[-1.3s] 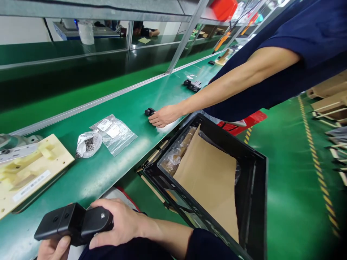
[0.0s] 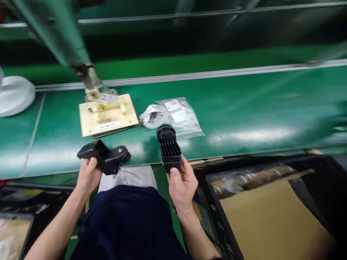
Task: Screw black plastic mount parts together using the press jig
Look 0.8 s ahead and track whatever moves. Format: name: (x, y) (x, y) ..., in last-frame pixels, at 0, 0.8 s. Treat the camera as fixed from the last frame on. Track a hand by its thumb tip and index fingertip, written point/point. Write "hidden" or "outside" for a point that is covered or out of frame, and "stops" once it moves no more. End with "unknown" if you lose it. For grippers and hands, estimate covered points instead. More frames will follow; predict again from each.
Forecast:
black plastic mount part: (104, 157) (85, 161)
black plastic mount part: (170, 149) (119, 149)
left hand: (95, 155)/(100, 151) (70, 160)/(81, 151)
right hand: (173, 167)/(176, 154) (126, 162)/(128, 153)

